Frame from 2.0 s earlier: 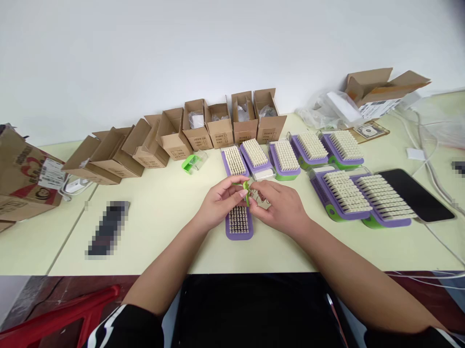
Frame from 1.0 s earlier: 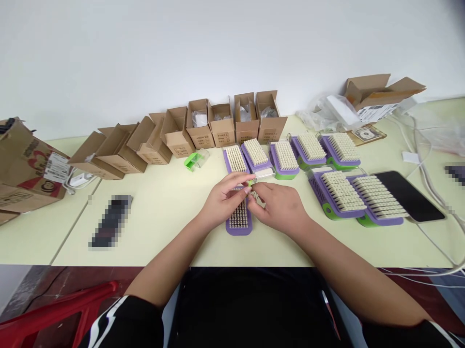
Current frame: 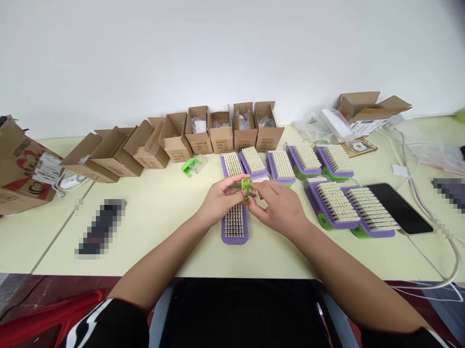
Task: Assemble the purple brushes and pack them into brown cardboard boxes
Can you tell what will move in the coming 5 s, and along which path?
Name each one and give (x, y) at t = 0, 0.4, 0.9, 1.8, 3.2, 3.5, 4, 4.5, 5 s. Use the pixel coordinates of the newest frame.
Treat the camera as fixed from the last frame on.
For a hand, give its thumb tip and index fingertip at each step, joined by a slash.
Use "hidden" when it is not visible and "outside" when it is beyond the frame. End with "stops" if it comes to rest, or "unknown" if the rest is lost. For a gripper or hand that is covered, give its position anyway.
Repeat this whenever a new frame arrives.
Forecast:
metal coil spring: (254, 195) (251, 197) (244, 197) (248, 210) (264, 217) (267, 210) (269, 210) (262, 196) (248, 184)
left hand: (249, 193)/(251, 178) (245, 194)/(250, 177) (245, 194)/(247, 179) (242, 196)/(247, 181) (239, 199)/(250, 178) (239, 198)/(250, 182) (241, 198)/(248, 181) (245, 193)/(250, 181) (248, 194)/(246, 185)
right hand: (252, 197)/(250, 192) (249, 196)/(249, 194) (253, 190)/(252, 195) (253, 193)/(249, 198) (247, 194)/(254, 202) (247, 193)/(254, 203) (247, 195)/(252, 203) (249, 193)/(256, 203) (251, 191)/(253, 199)

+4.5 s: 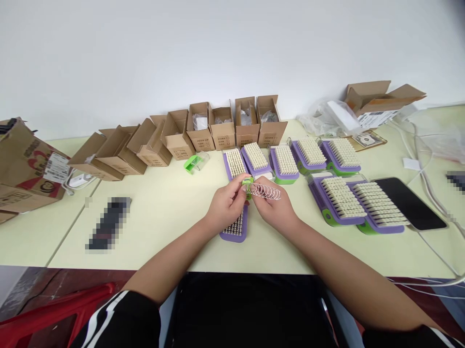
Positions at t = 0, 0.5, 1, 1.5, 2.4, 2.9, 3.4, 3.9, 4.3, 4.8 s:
metal coil spring: (264, 191) (250, 180) (243, 193) (251, 166) (267, 191) (272, 194) (263, 198) (266, 190) (258, 202) (242, 206)
left hand: (247, 189)/(252, 177) (250, 190)/(248, 181) (248, 187)/(242, 182) (244, 183)/(241, 176) (244, 189)/(247, 179) (244, 186)/(249, 178) (247, 189)/(249, 177) stops
right hand: (251, 189)/(258, 199) (253, 187)/(256, 195) (250, 187)/(253, 194) (248, 185)/(250, 192) (245, 190)/(252, 198) (245, 186)/(256, 197) (247, 186)/(255, 196) (246, 185)/(256, 195) (250, 184)/(254, 189) (251, 185)/(250, 186)

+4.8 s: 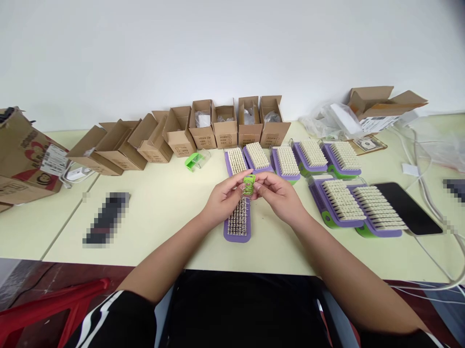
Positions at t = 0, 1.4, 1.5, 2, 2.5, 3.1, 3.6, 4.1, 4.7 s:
purple brush body with cream bristles: (238, 218) (238, 218) (238, 218) (238, 218) (238, 218) (242, 211) (207, 215) stops
metal coil spring: (243, 205) (228, 185) (230, 187) (225, 187) (225, 174) (257, 178) (258, 177) (256, 177) (253, 176)
small green plastic plate: (248, 185) (251, 182) (251, 183) (250, 182) (254, 184) (270, 172) (268, 174) (262, 178) (258, 180)
green plastic end cap: (193, 160) (193, 160) (193, 160) (193, 160) (193, 160) (193, 160) (193, 160) (196, 160) (201, 152)
clear plastic cover: (203, 157) (203, 157) (203, 157) (203, 157) (203, 157) (203, 157) (203, 157) (206, 158) (215, 165)
left hand: (247, 187)/(253, 173) (257, 192)/(254, 184) (257, 192)/(254, 184) (255, 191)/(253, 184) (243, 182)/(242, 166) (262, 232)/(255, 203) (203, 184)/(195, 174) (197, 168)/(194, 164) (203, 165)/(198, 156)
right hand: (254, 184)/(252, 186) (248, 195)/(246, 172) (250, 194)/(246, 171) (251, 190)/(247, 170) (247, 197)/(251, 169) (263, 177)/(266, 164) (262, 179)/(263, 167) (256, 184)/(256, 173) (252, 188)/(253, 174)

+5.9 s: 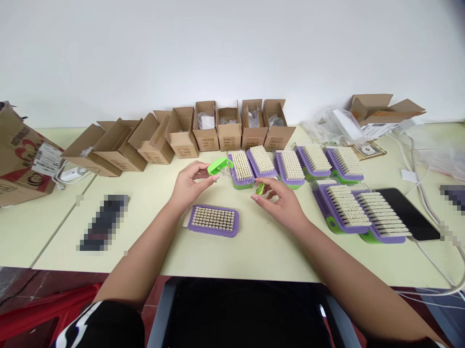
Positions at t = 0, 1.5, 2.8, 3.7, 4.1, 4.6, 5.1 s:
purple brush body with cream bristles: (214, 219) (214, 219) (217, 235) (210, 234) (203, 231) (227, 237) (216, 236)
metal coil spring: (242, 180) (297, 240) (273, 233) (274, 230) (265, 230) (257, 234) (256, 236)
small green plastic plate: (259, 189) (312, 257) (263, 247) hidden hidden hidden hidden
green plastic end cap: (219, 166) (291, 221) (288, 217) (294, 234) (287, 236) (281, 240) (278, 236)
left hand: (218, 180)/(214, 170) (281, 234)/(283, 218) (210, 248)/(216, 216) (259, 247)/(267, 230) (246, 242)/(260, 224) (230, 252)/(241, 217) (210, 252)/(209, 212)
right hand: (253, 197)/(255, 183) (305, 261)/(311, 240) (288, 228)/(282, 203) (286, 245)/(287, 216) (277, 247)/(279, 217) (270, 250)/(272, 218) (273, 248)/(271, 208)

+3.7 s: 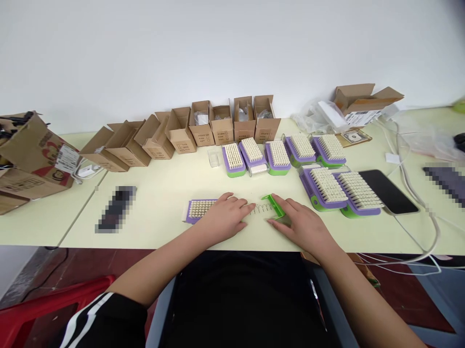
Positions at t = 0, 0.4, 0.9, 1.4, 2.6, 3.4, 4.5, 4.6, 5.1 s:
purple brush body with cream bristles: (203, 210) (197, 207) (216, 211) (209, 211) (218, 197) (219, 197) (228, 201) stops
metal coil spring: (261, 208) (253, 209) (245, 211) (245, 214) (249, 204) (250, 203) hidden hidden hidden
green plastic end cap: (275, 207) (268, 208) (262, 211) (260, 208) (263, 208) (261, 205) (256, 202) (255, 204) (255, 206)
left hand: (246, 221)/(254, 207) (235, 218)/(248, 203) (220, 225)/(230, 196) (204, 226)/(203, 194) (209, 208)/(213, 181) (210, 207)/(215, 186) (217, 213)/(222, 189) stops
right hand: (270, 219)/(272, 195) (263, 221)/(265, 196) (256, 224)/(258, 196) (259, 222)/(257, 189) (261, 223)/(256, 197) (258, 219)/(255, 193) (250, 216)/(250, 193) (251, 218)/(249, 194) (250, 220)/(247, 195)

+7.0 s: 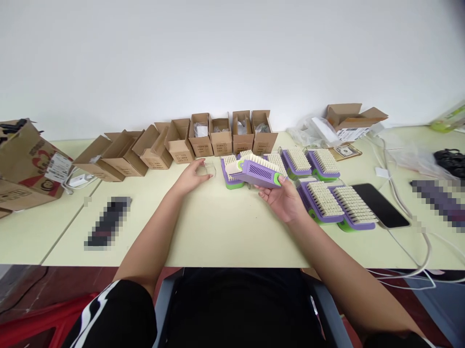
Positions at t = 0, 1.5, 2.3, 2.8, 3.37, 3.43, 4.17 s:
purple brush body with cream bristles: (260, 171) (245, 183) (245, 183) (222, 192) (210, 193) (212, 192) (212, 177)
green plastic end cap: (278, 179) (262, 191) (262, 191) (221, 210) (217, 202) (216, 201) (213, 195)
clear plastic cover: (209, 169) (213, 183) (214, 184) (206, 173) (203, 173) (205, 172) (211, 160)
left hand: (212, 176)/(207, 160) (217, 189)/(219, 176) (220, 189)/(221, 176) (203, 170)/(212, 171) (202, 170)/(201, 169) (203, 170)/(202, 168) (207, 163)/(207, 159)
right hand: (277, 176)/(267, 175) (260, 187)/(259, 177) (259, 191)/(259, 177) (229, 218)/(233, 187) (221, 216)/(218, 189) (222, 216)/(218, 189) (229, 211)/(222, 194)

